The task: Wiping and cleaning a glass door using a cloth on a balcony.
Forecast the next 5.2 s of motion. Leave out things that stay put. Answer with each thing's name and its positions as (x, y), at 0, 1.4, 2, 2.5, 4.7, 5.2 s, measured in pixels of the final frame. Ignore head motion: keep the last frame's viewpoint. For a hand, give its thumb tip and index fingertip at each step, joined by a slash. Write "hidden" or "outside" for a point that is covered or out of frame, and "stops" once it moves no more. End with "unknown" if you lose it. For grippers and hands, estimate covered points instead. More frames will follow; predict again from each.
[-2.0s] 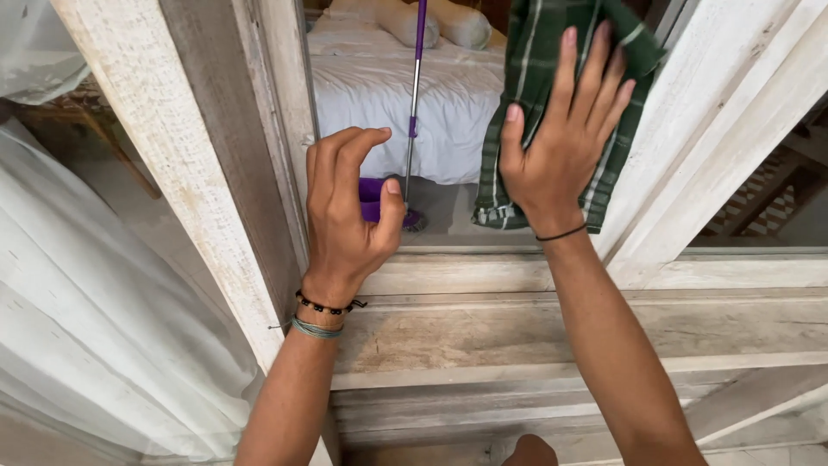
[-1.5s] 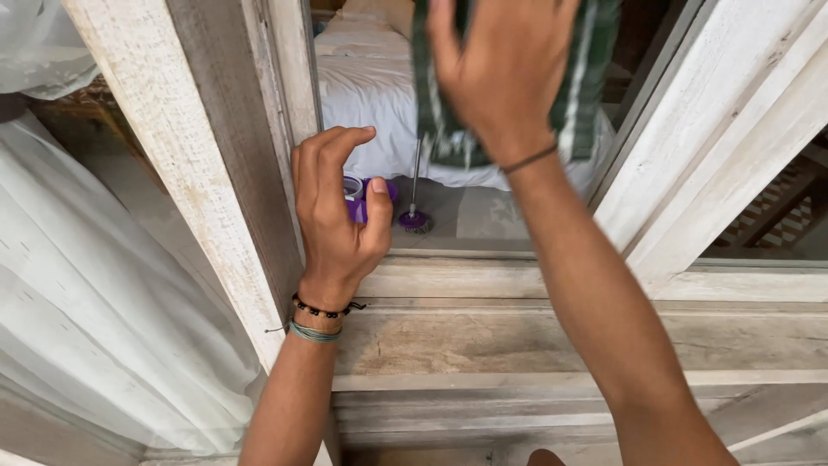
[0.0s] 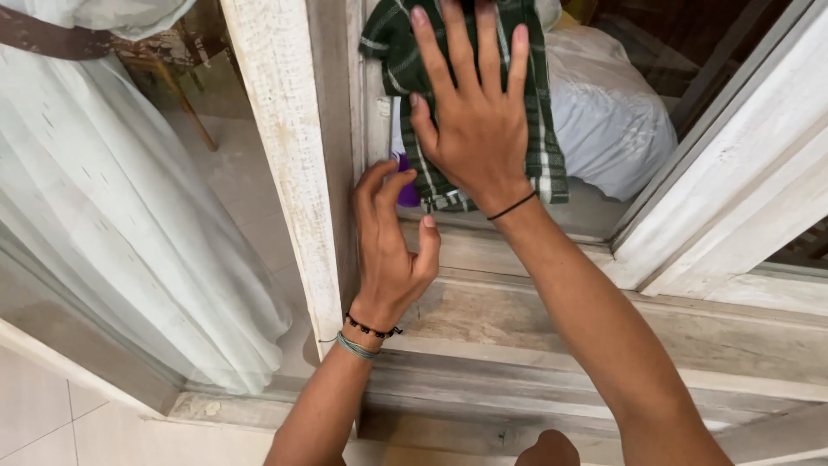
green plaid cloth: (468, 101) (608, 90) (660, 60) outside hidden hidden
left hand: (422, 215)/(411, 177) (483, 232)/(477, 168) (510, 186)/(499, 115) outside unknown
right hand: (411, 97)/(412, 33) (539, 93)/(605, 28) (597, 53)/outside outside unknown

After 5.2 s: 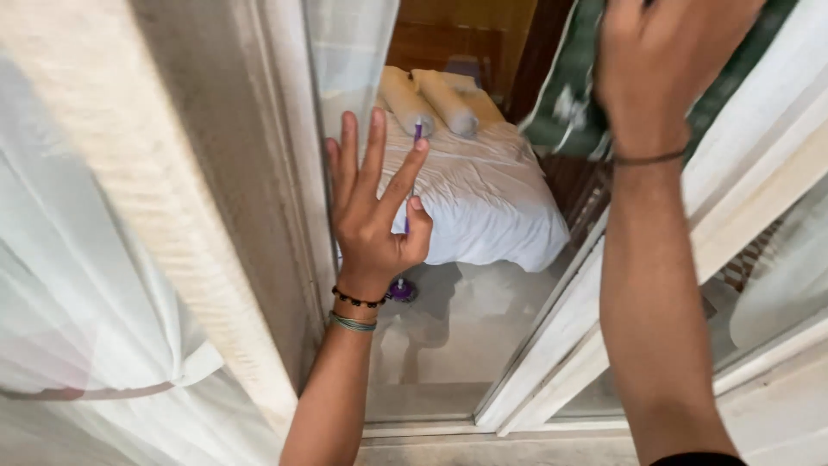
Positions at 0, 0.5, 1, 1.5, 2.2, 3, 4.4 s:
green plaid cloth: (507, 136) (416, 91) (389, 191) (403, 115) (459, 128) (523, 142) hidden
left hand: (409, 192)/(421, 140) (377, 271)/(370, 234) (362, 312)/(367, 288) (345, 329)/(352, 300) (394, 314)/(403, 280) (442, 265)/(436, 205) (408, 174)/(381, 111)

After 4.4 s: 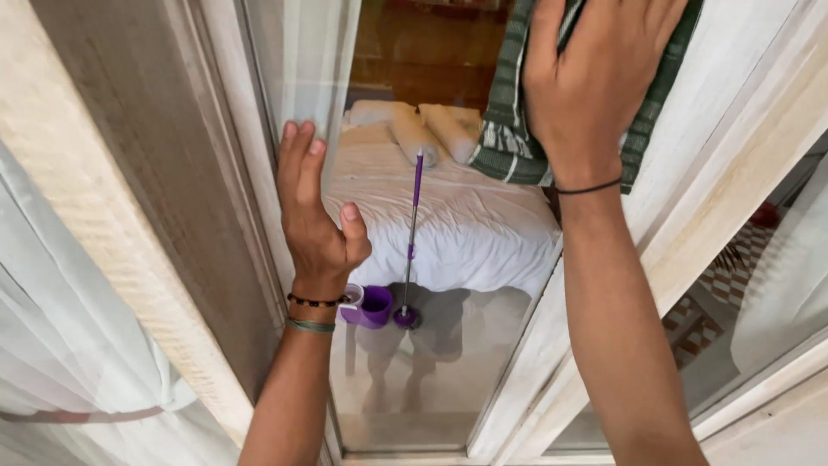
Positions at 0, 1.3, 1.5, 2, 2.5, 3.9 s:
green plaid cloth: hidden (531, 195) (483, 196) (515, 213) (450, 189) (340, 160)
left hand: (347, 203)/(319, 147) (337, 296)/(334, 274) (339, 311)/(328, 285) (337, 323)/(321, 290) (335, 317)/(321, 285) (351, 246)/(328, 172)

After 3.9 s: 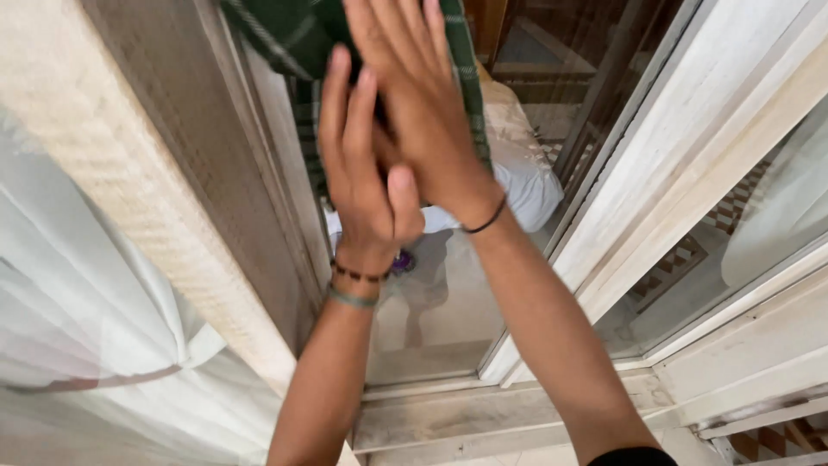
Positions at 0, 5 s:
green plaid cloth: (369, 78) (477, 137)
left hand: (397, 177)/(362, 91) (531, 126)/(509, 69)
right hand: (327, 85)/outside (651, 117)/(691, 63)

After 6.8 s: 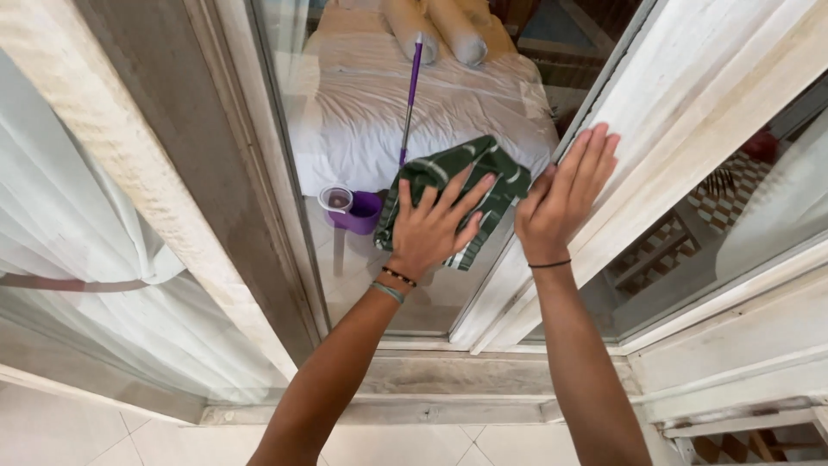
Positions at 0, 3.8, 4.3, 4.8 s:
green plaid cloth: (450, 201) (421, 298) (444, 307) (417, 315)
left hand: (479, 213)/(495, 178) (445, 289)/(440, 282) (459, 308)/(468, 309) (436, 325)/(437, 319)
right hand: (556, 163)/(587, 128) (483, 294)/(484, 287) (504, 300)/(505, 302) (506, 290)/(507, 302)

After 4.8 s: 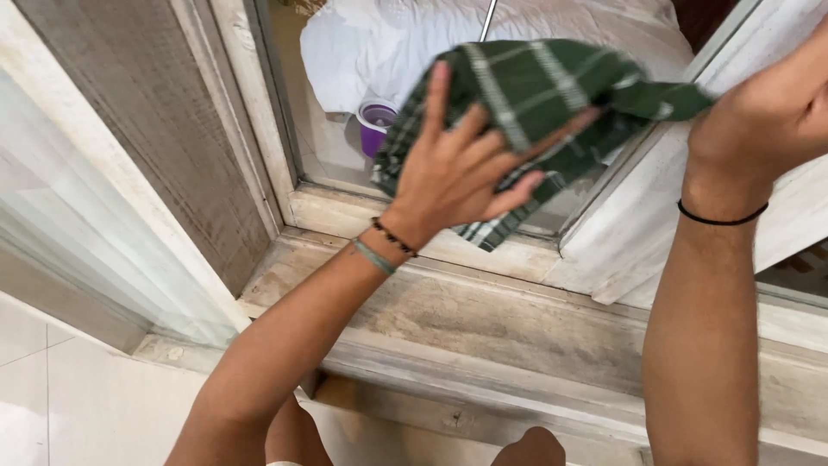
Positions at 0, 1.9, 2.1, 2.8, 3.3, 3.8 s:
green plaid cloth: (511, 129) hidden (595, 23) (433, 92) (560, 70) (361, 53)
right hand: outside/(827, 91) outside outside (585, 134)/(653, 66) (642, 160)/(714, 114) (633, 158)/(692, 107)

